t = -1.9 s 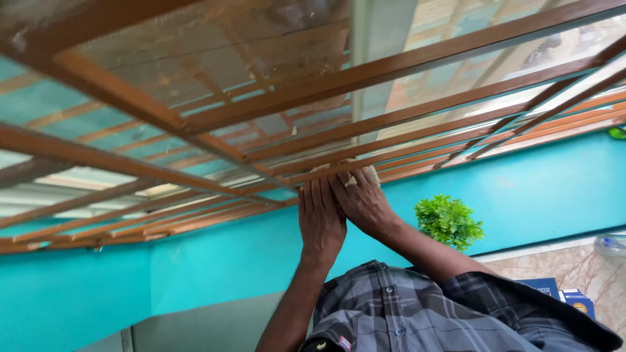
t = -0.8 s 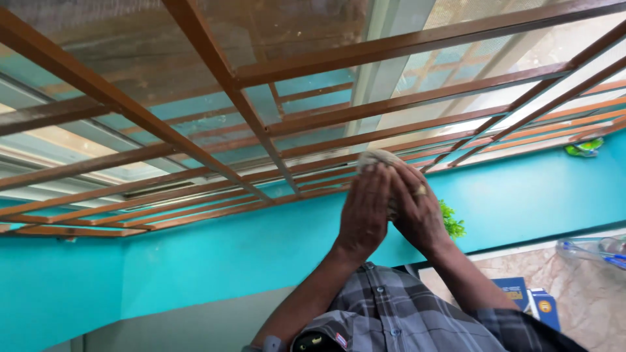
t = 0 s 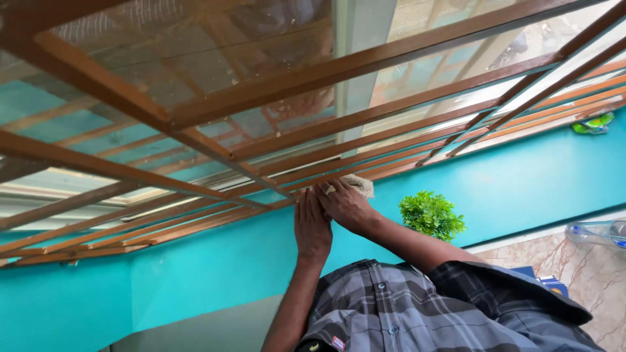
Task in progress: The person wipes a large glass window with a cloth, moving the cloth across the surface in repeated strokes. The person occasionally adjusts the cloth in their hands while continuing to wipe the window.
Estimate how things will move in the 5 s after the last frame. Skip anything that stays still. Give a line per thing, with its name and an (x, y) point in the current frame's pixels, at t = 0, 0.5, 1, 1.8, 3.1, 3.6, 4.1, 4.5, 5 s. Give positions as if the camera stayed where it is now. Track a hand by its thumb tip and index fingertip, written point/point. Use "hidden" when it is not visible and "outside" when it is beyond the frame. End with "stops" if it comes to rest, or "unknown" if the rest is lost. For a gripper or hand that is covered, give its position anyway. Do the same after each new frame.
beige knitted cleaning cloth: (350, 187) (426, 181) (345, 217) (345, 63) outside (351, 70) (252, 151) (209, 159) (243, 142)
left hand: (329, 208)/(315, 186) (421, 184)/(421, 156) (354, 226)/(336, 201) (367, 126)/(352, 68) (504, 21)/outside (343, 125)/(346, 80) (260, 188)/(240, 165) (229, 195)/(201, 169) (245, 175)/(219, 153)
right hand: (329, 204)/(321, 186) (429, 180)/(428, 160) (352, 219)/(339, 193) (356, 97)/(360, 44) (491, 12)/outside (349, 119)/(346, 87) (272, 184)/(249, 163) (232, 171)/(223, 156) (251, 170)/(237, 155)

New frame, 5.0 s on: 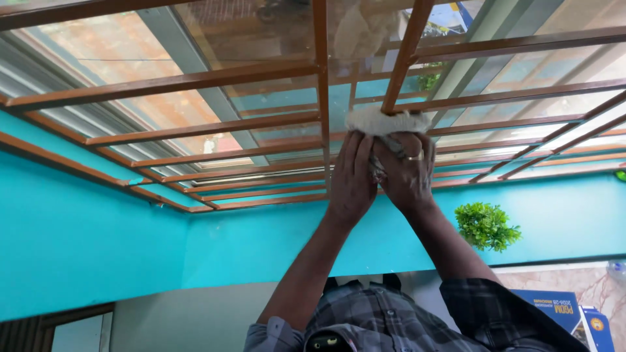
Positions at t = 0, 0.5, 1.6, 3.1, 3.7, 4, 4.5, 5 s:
beige knitted cleaning cloth: (385, 130) (384, 173) (372, 188) (317, 198) (313, 202) (338, 209) (309, 171) (310, 137)
left hand: (375, 163)/(368, 136) (371, 201)/(374, 182) (365, 209)/(361, 190) (332, 216)/(327, 199) (326, 222)/(322, 204) (337, 223)/(329, 194) (325, 194)/(321, 173) (320, 159)/(317, 140)
right hand: (378, 159)/(376, 142) (374, 194)/(377, 175) (376, 208)/(368, 197) (342, 210)/(338, 198) (338, 213)/(328, 198) (343, 220)/(341, 198) (337, 190)/(324, 167) (328, 155)/(324, 128)

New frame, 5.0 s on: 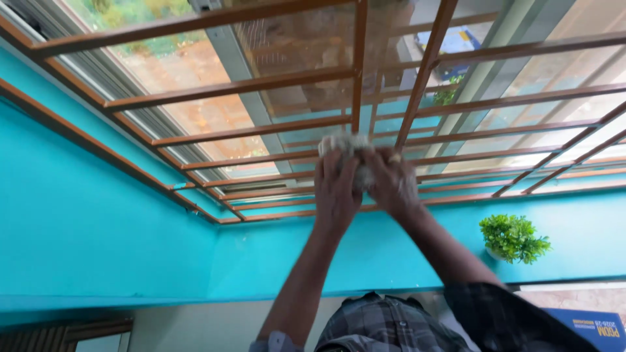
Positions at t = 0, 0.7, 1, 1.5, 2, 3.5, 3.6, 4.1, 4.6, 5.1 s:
beige knitted cleaning cloth: (349, 156) (350, 150) (369, 63) (358, 122) (462, 42) (414, 46) (429, 39) outside outside outside
left hand: (358, 177)/(357, 159) (360, 173)/(364, 147) (381, 117)/(376, 71) (367, 151)/(369, 122) (449, 95)/(472, 53) (422, 92)/(426, 42) (428, 85)/(444, 35) (548, 42)/outside (599, 13)/outside outside
right hand: (366, 173)/(364, 148) (374, 174)/(366, 136) (388, 100)/(395, 49) (374, 151)/(377, 111) (454, 77)/(494, 29) (432, 85)/(431, 30) (435, 88)/(454, 16) (539, 53)/outside (578, 10)/outside outside

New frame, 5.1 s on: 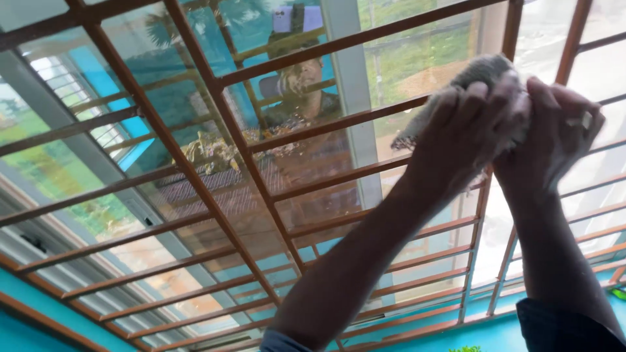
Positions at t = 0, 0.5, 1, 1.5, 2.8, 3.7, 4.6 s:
beige knitted cleaning cloth: (469, 98) (232, 175) (168, 216) (85, 190) (218, 268) (291, 344) outside
left hand: (490, 126)/(517, 94) (235, 209)/(228, 175) (171, 251)/(149, 215) (90, 208)/(55, 184) (210, 300)/(211, 279) outside/(267, 331) outside
right hand: (487, 121)/(526, 93) (244, 205)/(224, 161) (187, 237)/(149, 211) (117, 211)/(79, 176) (235, 298)/(236, 264) outside/(305, 322) outside

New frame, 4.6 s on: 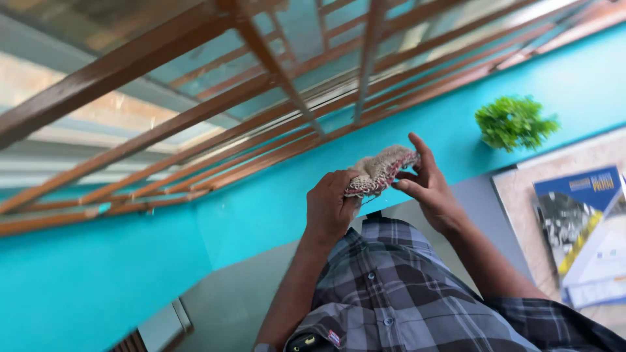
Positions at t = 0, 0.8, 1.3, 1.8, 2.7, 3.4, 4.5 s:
beige knitted cleaning cloth: (379, 170) (565, 259) outside (601, 271) (497, 249) (444, 244) (252, 190)
left hand: (359, 194)/(358, 177) (555, 250)/(562, 233) (611, 272)/outside (592, 262)/(624, 257) (485, 247)/(471, 218) (416, 249)/(426, 235) (241, 201)/(206, 179)
right hand: (398, 185)/(408, 136) (564, 276)/(590, 244) outside (623, 284)/(604, 256) (529, 274)/(521, 242) (461, 272)/(462, 258) (275, 185)/(282, 145)

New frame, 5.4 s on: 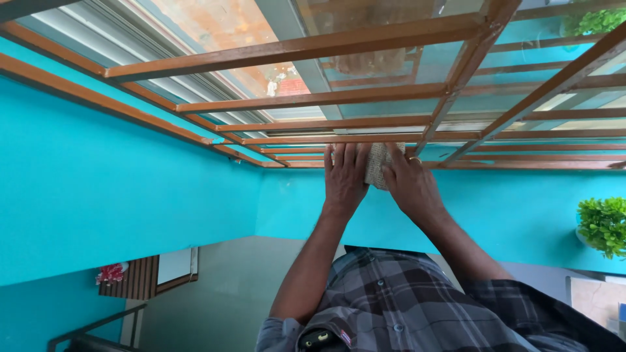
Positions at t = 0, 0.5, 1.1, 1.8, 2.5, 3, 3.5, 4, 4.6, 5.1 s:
beige knitted cleaning cloth: (376, 164) (364, 162) (277, 154) (323, 174) (271, 172) (314, 173) (273, 177) (380, 181) (268, 183) (356, 185)
left hand: (367, 170)/(366, 142) (353, 166)/(359, 144) (274, 161)/(273, 142) (320, 180)/(322, 160) (269, 184)/(266, 170) (307, 178)/(312, 158) (266, 182)/(269, 163) (372, 191)/(382, 172) (260, 193)/(264, 170) (352, 198)/(360, 182)
right hand: (384, 170)/(391, 142) (372, 169)/(365, 139) (291, 161)/(278, 137) (341, 193)/(332, 164) (278, 185)/(265, 168) (324, 174)/(315, 159) (281, 174)/(274, 160) (383, 192)/(388, 167) (277, 180)/(270, 166) (367, 202)/(362, 182)

